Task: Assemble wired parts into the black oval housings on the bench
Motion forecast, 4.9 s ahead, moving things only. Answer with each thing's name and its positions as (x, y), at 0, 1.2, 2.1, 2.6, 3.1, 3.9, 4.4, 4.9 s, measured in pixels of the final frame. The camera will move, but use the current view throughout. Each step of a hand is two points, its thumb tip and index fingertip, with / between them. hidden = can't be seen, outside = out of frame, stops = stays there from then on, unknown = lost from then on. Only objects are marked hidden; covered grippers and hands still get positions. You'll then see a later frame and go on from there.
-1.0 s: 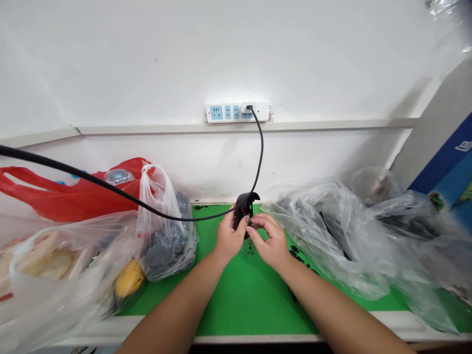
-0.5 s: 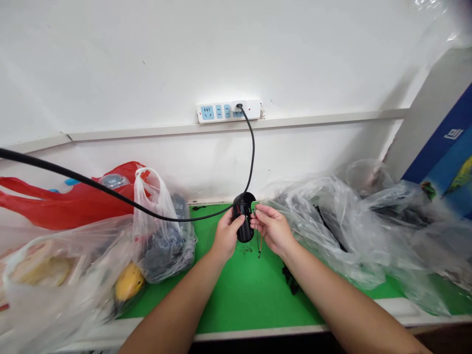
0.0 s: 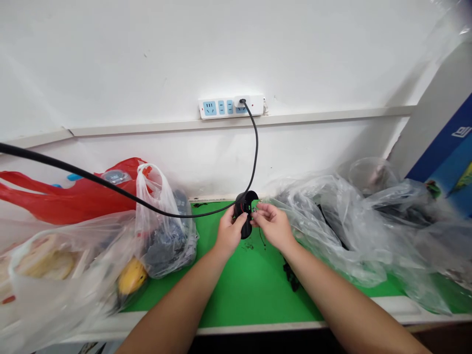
left hand: (248, 214)/(245, 204) (251, 216)/(250, 207) (253, 217)/(251, 205) (249, 216)/(247, 204) (247, 214)/(246, 203) (248, 215)/(248, 203) (251, 217)/(250, 206) (237, 206)/(240, 207)
right hand: (252, 215)/(255, 207) (259, 217)/(253, 212) (260, 217)/(254, 213) (255, 215)/(249, 210) (256, 218)/(249, 208) (254, 221)/(247, 209) (255, 219)/(248, 214) (260, 210)/(255, 205)

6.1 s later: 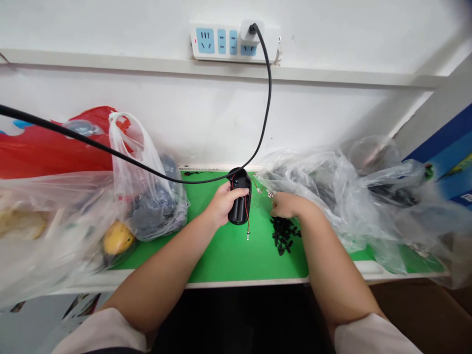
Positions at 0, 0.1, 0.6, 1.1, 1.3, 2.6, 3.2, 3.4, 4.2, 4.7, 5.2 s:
small metal contact: hidden hidden hidden hidden (274, 202) (254, 185) (255, 185) (251, 186) stops
left hand: (249, 191)/(245, 188) (249, 191)/(245, 188) (249, 191)/(245, 188) (249, 191)/(245, 188) (249, 190)/(245, 188) (244, 188)/(237, 181) (242, 186)/(234, 181) stops
right hand: (275, 215)/(278, 214) (273, 214)/(277, 216) (294, 211)/(288, 212) (284, 212)/(283, 213) (279, 208)/(278, 209) (255, 186)/(249, 183) (256, 184)/(253, 186) (252, 185)/(249, 187) stops

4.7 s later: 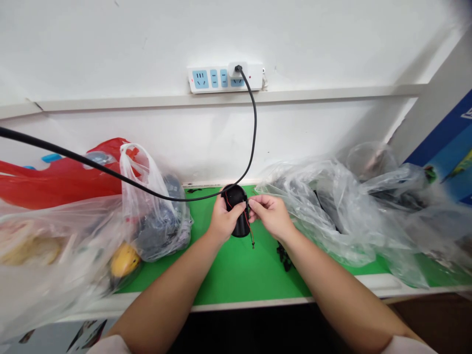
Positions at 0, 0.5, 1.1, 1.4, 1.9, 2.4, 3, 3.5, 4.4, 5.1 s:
black oval housing with red wire: (238, 210) (238, 211) (237, 212) (237, 211) (236, 211) (235, 210) (250, 226) (249, 207) (250, 204) (253, 212)
left hand: (245, 203)/(235, 191) (245, 204)/(236, 193) (245, 205)/(235, 191) (244, 203)/(232, 186) (243, 205)/(232, 189) (244, 205)/(234, 193) (265, 231)/(260, 202) (260, 219)/(255, 205) (246, 211)/(243, 199) (265, 223)/(260, 213)
right hand: (248, 202)/(247, 204) (249, 201)/(247, 204) (248, 202)/(247, 205) (246, 203)/(247, 216) (246, 212)/(238, 210) (245, 212)/(239, 210) (257, 192)/(244, 190) (256, 197)/(252, 187) (247, 204)/(246, 205) (266, 190)/(245, 189)

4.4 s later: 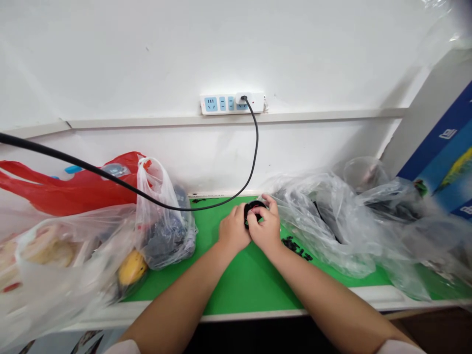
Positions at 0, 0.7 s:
left hand: (250, 220)/(247, 208) (269, 231)/(263, 222)
right hand: (251, 213)/(250, 214) (269, 200)/(249, 199)

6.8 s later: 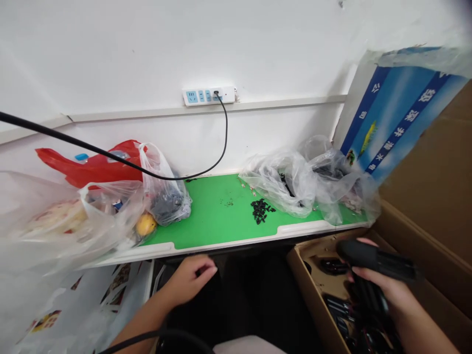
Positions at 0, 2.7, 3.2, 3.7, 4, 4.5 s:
black oval housing: (369, 297) (216, 195) (216, 193) (216, 193) (206, 191) (202, 188)
black oval housing: (376, 260) (233, 193) (233, 193) (234, 192) (221, 186) (214, 179)
bunch of black oval housings: hidden hidden hidden (440, 318) (327, 233) (219, 197)
left hand: (213, 266)/(212, 272) (235, 213)/(232, 201) (234, 211)/(231, 199) (235, 210)/(233, 198) (226, 200)/(221, 190) (208, 191)/(209, 187)

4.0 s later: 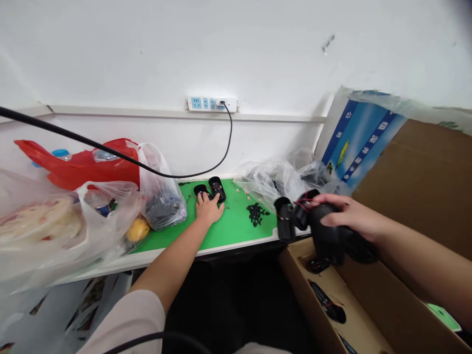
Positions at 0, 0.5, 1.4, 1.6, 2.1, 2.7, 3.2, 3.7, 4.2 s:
black oval housing: (218, 190) (209, 183) stops
bunch of black oval housings: (324, 228) (223, 199) (228, 195) (227, 193) (229, 184) (232, 174) stops
black oval housing with red wire: hidden hidden (215, 202) (215, 202) (215, 202) (222, 184) (228, 190) (219, 186) (218, 188)
left hand: (224, 204)/(218, 194) (205, 195)/(205, 191) (211, 198)/(202, 186) (209, 199)/(202, 187) (210, 197)/(205, 188) (221, 180)/(220, 175) (232, 187)/(229, 179) (221, 180)/(221, 180) (221, 180)/(221, 181)
right hand: (324, 218)/(312, 204) (222, 198)/(221, 192) (241, 196)/(239, 192) (235, 209)/(236, 207) (241, 198)/(240, 191) (232, 176)/(230, 175) (234, 183)/(232, 179) (235, 191)/(232, 184) (230, 206)/(227, 202)

